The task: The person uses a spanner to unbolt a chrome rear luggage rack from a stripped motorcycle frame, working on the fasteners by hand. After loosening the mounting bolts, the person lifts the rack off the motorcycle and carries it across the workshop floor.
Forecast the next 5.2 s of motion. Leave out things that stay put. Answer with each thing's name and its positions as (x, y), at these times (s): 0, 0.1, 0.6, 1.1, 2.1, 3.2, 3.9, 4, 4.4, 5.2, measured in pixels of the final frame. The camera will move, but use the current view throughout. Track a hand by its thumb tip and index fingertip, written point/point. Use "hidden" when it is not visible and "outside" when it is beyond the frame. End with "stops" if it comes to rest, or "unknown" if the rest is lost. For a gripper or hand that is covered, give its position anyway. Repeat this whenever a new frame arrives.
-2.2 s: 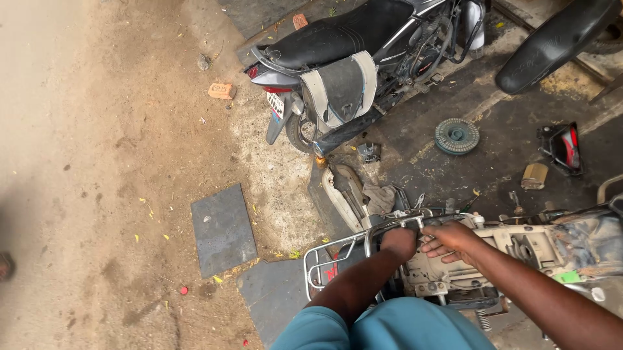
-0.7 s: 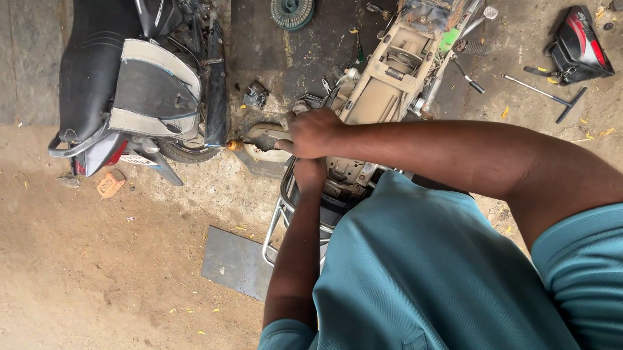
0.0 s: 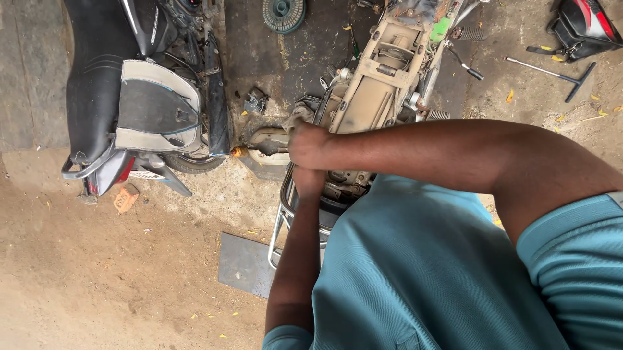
L-shaped steel socket spanner: hidden hidden (284, 162) (306, 147) (320, 130) (307, 123) (302, 141) (303, 145) (305, 129) hidden
left hand: (320, 160)/(316, 162) (321, 159)/(318, 158) (315, 156)/(310, 156) (318, 163)/(313, 162) (301, 171)/(304, 166) (323, 133)/(313, 140) (318, 135)/(313, 140) (320, 135)/(312, 142) (323, 132)/(314, 141) (317, 135)/(314, 136)
right hand: (311, 157)/(311, 153) (309, 152)/(303, 148) (296, 160)/(290, 155) (299, 155)/(291, 146) (309, 133)/(308, 125) (308, 112)/(305, 104) (289, 143)/(315, 128) (297, 141)/(313, 128) (292, 117)/(300, 108) (310, 131)/(305, 126)

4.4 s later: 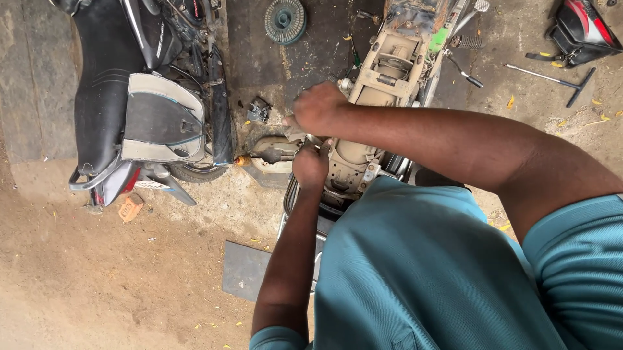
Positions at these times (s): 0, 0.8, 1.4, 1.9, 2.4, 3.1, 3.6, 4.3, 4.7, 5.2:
left hand: (328, 142)/(319, 150) (322, 145)/(319, 145) (321, 147)/(318, 148) (321, 147)/(318, 148) (327, 141)/(321, 145) (317, 153)/(311, 152) (323, 141)/(313, 148) (320, 148)/(314, 147) (326, 145)/(315, 146) (319, 144)/(314, 140)
right hand: (299, 129)/(305, 120) (315, 142)/(311, 137) (307, 145)/(311, 139) (313, 148)/(314, 146) (320, 127)/(321, 123) (316, 145)/(316, 148) (309, 128)/(317, 120) (312, 146)/(321, 137) (309, 132)/(317, 119) (316, 140)/(312, 132)

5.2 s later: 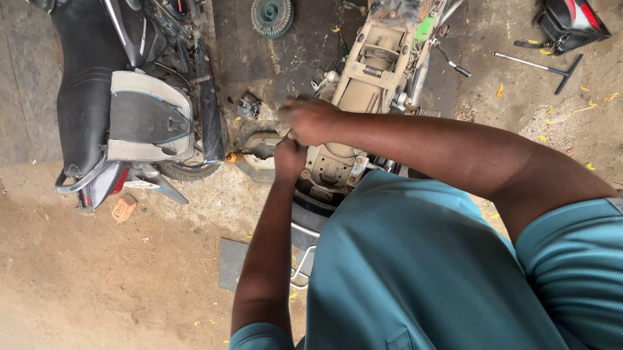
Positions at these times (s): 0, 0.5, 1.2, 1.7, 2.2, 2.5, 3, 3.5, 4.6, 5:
L-shaped steel socket spanner: (290, 134) (324, 139) (365, 142) (367, 156) (371, 141) (372, 139) (356, 150) (354, 159) (373, 159) (364, 141)
left hand: (306, 140)/(301, 136) (322, 151)/(311, 146) (339, 156)/(345, 155) (367, 160)/(359, 153) (364, 160)/(358, 156) (366, 160)/(358, 154) (365, 164)/(357, 163) (363, 160)/(355, 155) (367, 156)/(357, 154) (369, 157)/(359, 156)
right hand: (301, 137)/(296, 129) (342, 140)/(341, 137) (364, 148)/(365, 142) (370, 162)/(359, 150) (362, 156)/(368, 149) (361, 130)/(366, 129) (363, 157)/(351, 158) (353, 172)/(356, 146) (381, 175)/(359, 147) (377, 140)/(356, 132)

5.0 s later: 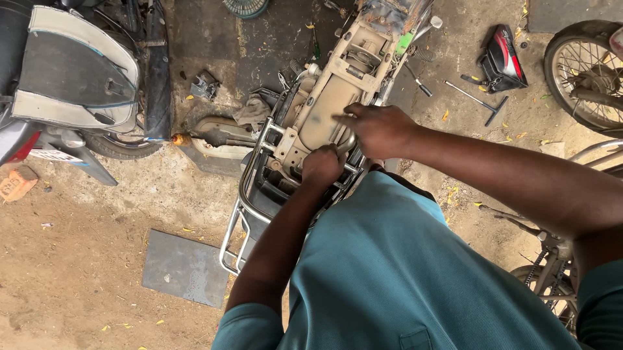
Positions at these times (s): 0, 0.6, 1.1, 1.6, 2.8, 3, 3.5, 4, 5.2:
L-shaped steel socket spanner: (346, 139) (337, 159) (351, 153) (340, 152) (345, 144) (340, 159) (343, 168) (345, 156) (346, 171)
left hand: (345, 156)/(333, 154) (342, 154)/(333, 155) (342, 156)/(329, 151) (343, 157)/(333, 154) (343, 156)/(331, 154) (342, 159)/(332, 154) (336, 156)/(331, 153) (338, 156)/(330, 156) (337, 172)/(332, 155)
right hand: (364, 138)/(344, 128) (340, 175)/(340, 146) (352, 159)/(363, 157) (349, 154)/(340, 143) (345, 154)/(363, 128) (343, 159)/(333, 141) (351, 160)/(338, 153) (343, 177)/(337, 139) (357, 158)/(340, 160)

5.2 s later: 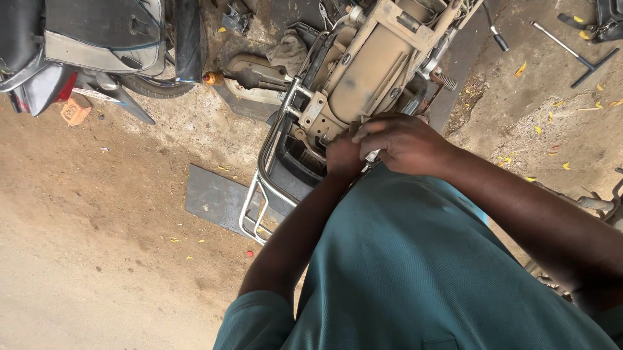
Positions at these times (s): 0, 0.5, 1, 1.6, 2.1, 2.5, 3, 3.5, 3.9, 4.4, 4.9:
L-shaped steel socket spanner: (371, 154) (425, 127) (421, 129) (367, 140) (352, 160) (345, 154) (351, 147) (342, 167) (343, 160) (342, 163) (353, 160)
small metal mounting bolt: hidden (368, 125) (330, 134) (299, 154) (310, 159) hidden hidden hidden hidden hidden hidden
left hand: (363, 147)/(360, 128) (366, 130)/(357, 122) (326, 123)/(337, 130) (297, 136)/(300, 142) (307, 140)/(311, 149) (343, 164)/(344, 142) (349, 155)/(346, 147) (343, 166)/(340, 146) (353, 165)/(346, 150) (354, 163)/(354, 152) (357, 162)/(352, 151)
right hand: (383, 149)/(362, 150) (447, 123)/(416, 116) (425, 119)/(419, 116) (364, 137)/(360, 131) (350, 164)/(351, 159) (346, 167)/(345, 146) (325, 158)/(337, 155) (329, 193)/(350, 179) (327, 186)/(336, 170) (350, 168)/(346, 160) (353, 172)/(337, 155)

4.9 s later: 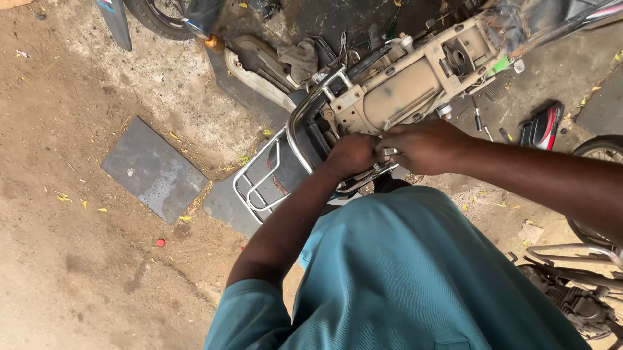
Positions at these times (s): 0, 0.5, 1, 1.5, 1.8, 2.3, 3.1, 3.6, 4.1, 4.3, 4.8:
L-shaped steel socket spanner: (387, 153) (387, 151) (394, 144) (395, 141) (387, 138) (391, 143) (400, 134) (386, 142) (393, 141) (392, 140) (383, 141)
right hand: (399, 157)/(385, 139) (383, 139)/(390, 156) (426, 152)/(410, 138) (397, 129)/(396, 144) (392, 138)/(386, 134) (396, 132)/(404, 139) (398, 139)/(398, 136) (390, 131)/(405, 164) (408, 149)/(411, 135) (400, 134)/(418, 148) (395, 145)/(398, 110)

